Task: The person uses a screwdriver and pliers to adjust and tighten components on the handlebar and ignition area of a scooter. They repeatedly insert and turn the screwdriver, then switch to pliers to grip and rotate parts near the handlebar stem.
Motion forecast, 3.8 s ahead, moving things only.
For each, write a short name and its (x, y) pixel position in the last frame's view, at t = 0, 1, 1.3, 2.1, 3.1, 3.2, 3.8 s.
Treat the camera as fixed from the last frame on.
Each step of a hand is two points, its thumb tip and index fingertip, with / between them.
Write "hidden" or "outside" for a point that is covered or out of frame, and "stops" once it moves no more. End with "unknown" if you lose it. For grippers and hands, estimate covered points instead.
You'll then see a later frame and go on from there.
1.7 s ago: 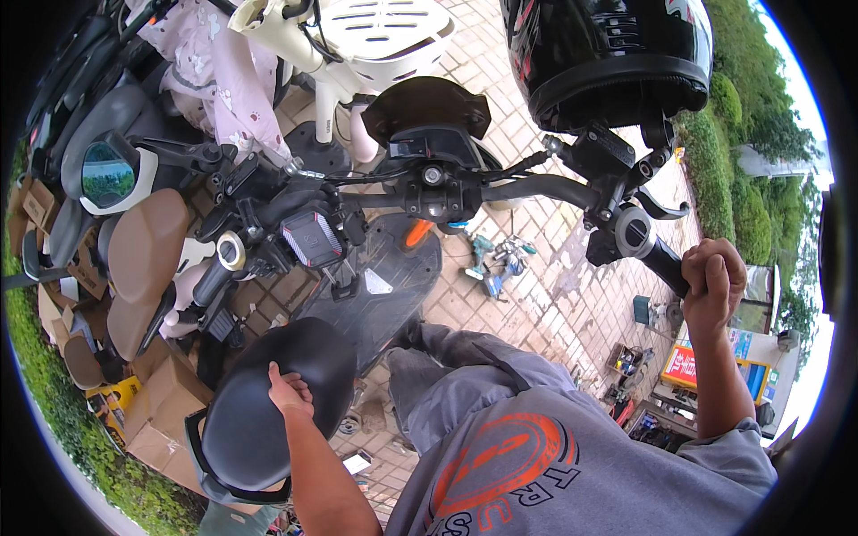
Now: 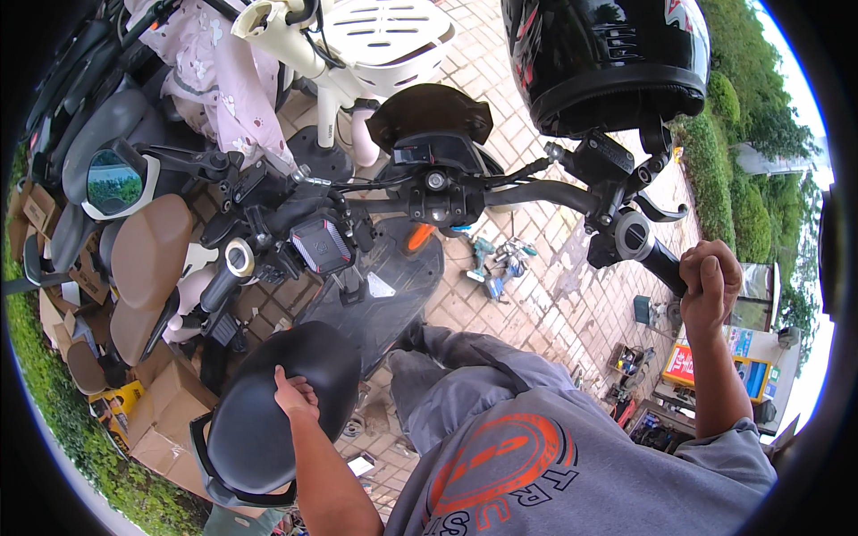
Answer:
keys with blue cartoon charm and black strap: (460, 229) (460, 229) (460, 229) (460, 229) (460, 229) (460, 229) (466, 254)
black and orange electric scooter: hidden (374, 283) (367, 292) (366, 326) (387, 281) stops

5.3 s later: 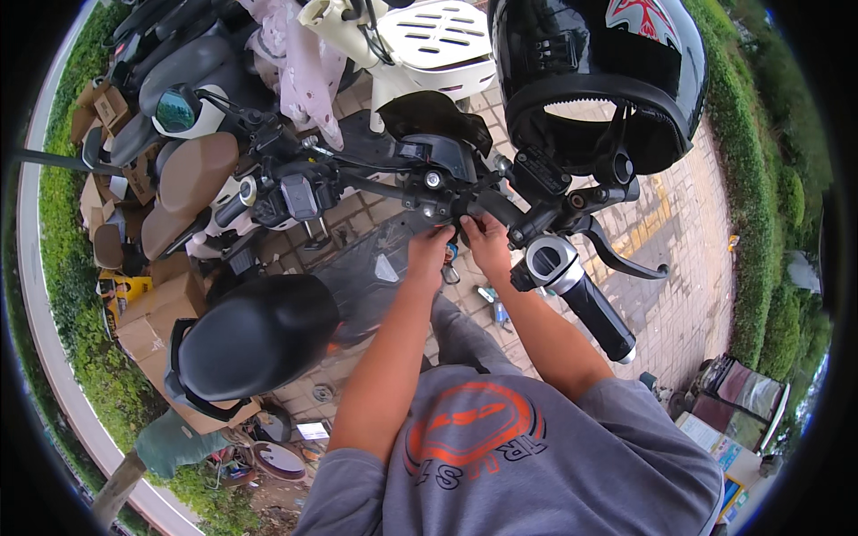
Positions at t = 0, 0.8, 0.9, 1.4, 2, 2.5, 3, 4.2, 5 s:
keys with blue cartoon charm and black strap: (452, 249) (457, 247) (455, 249) (463, 249) (456, 243) (453, 237) (444, 234) (449, 231) (467, 226)
left hand: (450, 227)/(453, 230) (449, 220)/(461, 221) (452, 219)/(462, 220) (458, 221)/(467, 219) (452, 219)/(457, 223) (448, 222)/(457, 228) (446, 223)/(447, 228) (439, 228)/(431, 224) (446, 232)/(444, 232)
right hand: (465, 219)/(466, 218) (468, 221)/(466, 219) (469, 221)/(469, 220) (477, 216)/(481, 221) (468, 224)/(470, 223) (461, 222)/(466, 225) (454, 229)/(455, 231) (463, 242)/(462, 244) (470, 222)/(470, 222)

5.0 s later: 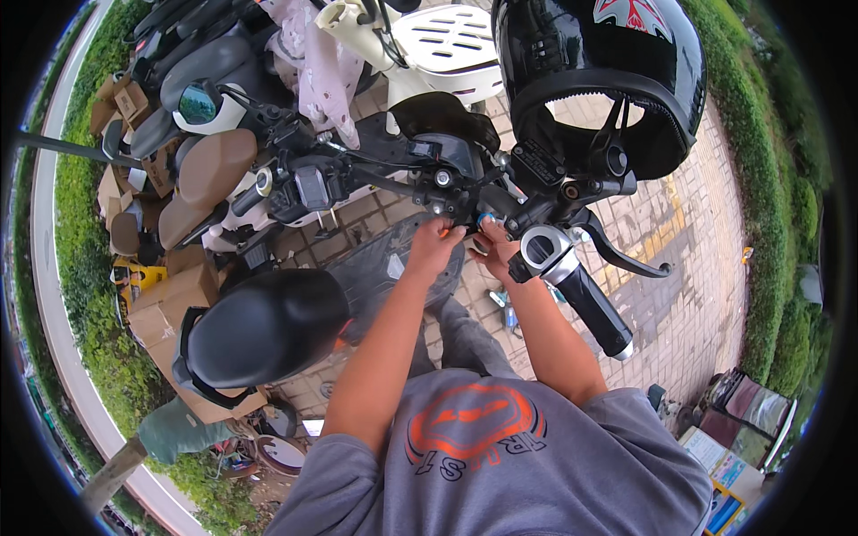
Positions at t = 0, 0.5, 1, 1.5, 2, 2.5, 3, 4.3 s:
keys with blue cartoon charm and black strap: (480, 224) (474, 260) (467, 298) (437, 294) (438, 279) (446, 239) (457, 237) (466, 222)
left hand: (459, 229)/(457, 229) (429, 195)/(433, 202) (460, 274)/(473, 274) (435, 280)/(440, 274) (437, 267)/(436, 270) (439, 237)/(443, 239) (437, 213)/(444, 224) (441, 208)/(448, 207)
right hand: (483, 220)/(483, 221) (543, 223)/(536, 218) (463, 306)/(460, 299) (433, 299)/(436, 295) (450, 245)/(445, 251) (450, 227)/(445, 234) (471, 224)/(470, 215) (476, 203)/(471, 205)

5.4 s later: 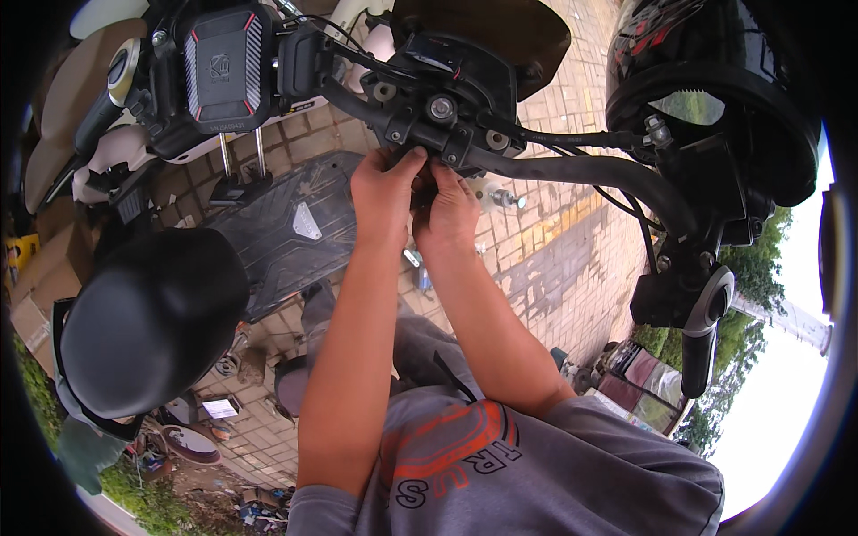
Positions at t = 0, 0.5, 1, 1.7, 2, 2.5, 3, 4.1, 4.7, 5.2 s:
keys with blue cartoon charm and black strap: (424, 185) (432, 180) (419, 199) (421, 215) (434, 217) (456, 210) (459, 192) (448, 187) (445, 176) (438, 179)
left hand: (420, 149)/(412, 152) (419, 147)/(410, 151) (418, 148)/(413, 152) (420, 183)/(420, 190) (426, 201)/(430, 199) (447, 163)/(450, 176) (443, 160)/(457, 174) (448, 189)/(449, 169) (452, 184)/(451, 167) (440, 189)/(437, 171)
right hand: (440, 158)/(434, 163) (432, 198)/(445, 173) (421, 215)/(437, 156) (439, 198)/(442, 180) (450, 182)/(439, 185) (456, 196)/(452, 196) (458, 187)/(460, 172) (442, 202)/(452, 162) (448, 181)/(450, 168) (442, 177)/(445, 170)

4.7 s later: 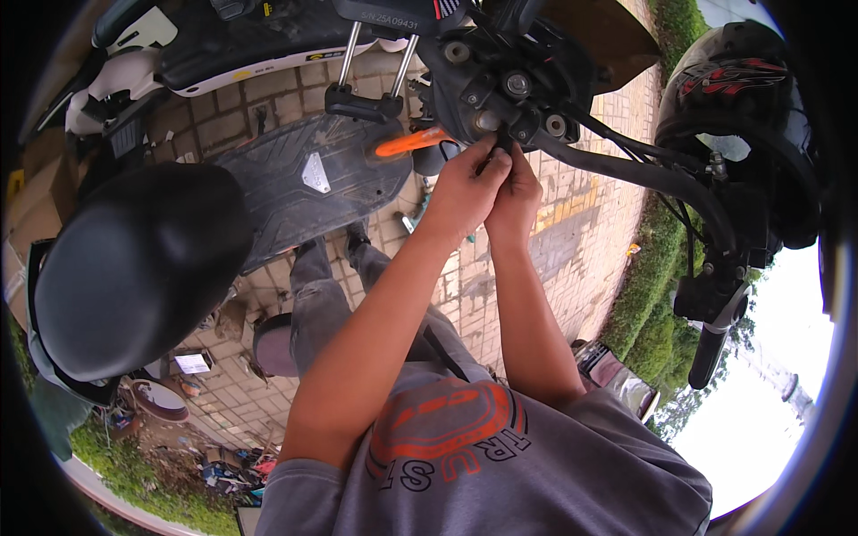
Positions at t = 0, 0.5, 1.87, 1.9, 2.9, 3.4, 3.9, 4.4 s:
keys with blue cartoon charm and black strap: (497, 150) (489, 152) (480, 152) (480, 150) (478, 150) (469, 148) (458, 154) (472, 149)
left hand: (509, 160)/(504, 142) (495, 161)/(491, 143) (477, 104)/(466, 94) (479, 104)/(468, 93) (482, 108)/(475, 100) (482, 106)/(459, 109) (450, 144)/(448, 145) (464, 152)/(469, 157)
right hand: (499, 155)/(500, 143) (491, 150)/(492, 143) (467, 147)/(467, 151) (467, 148)/(468, 149) (470, 149)/(472, 155) (464, 143)/(463, 149) (468, 141)/(467, 157) (493, 147)/(502, 131)

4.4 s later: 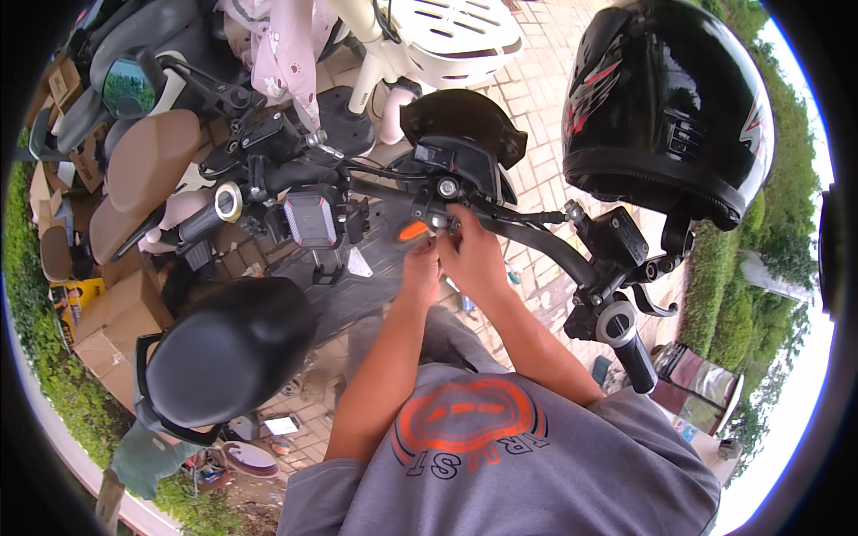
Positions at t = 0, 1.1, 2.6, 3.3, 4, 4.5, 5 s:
black-handled scissors: hidden hidden hidden (490, 308) (495, 299) (470, 347) (460, 340)
left hand: (443, 235)/(448, 237) (437, 238)/(434, 226) (382, 370)/(374, 364) (444, 362)/(440, 352) (442, 367)/(440, 361) (466, 344)/(462, 344) (454, 338)/(452, 339)
right hand: (444, 237)/(453, 219) (465, 326)/(474, 312) (488, 405)/(481, 408) (489, 325)/(487, 328) (492, 304)/(495, 304) (479, 328)/(473, 322) (475, 281)/(474, 281)

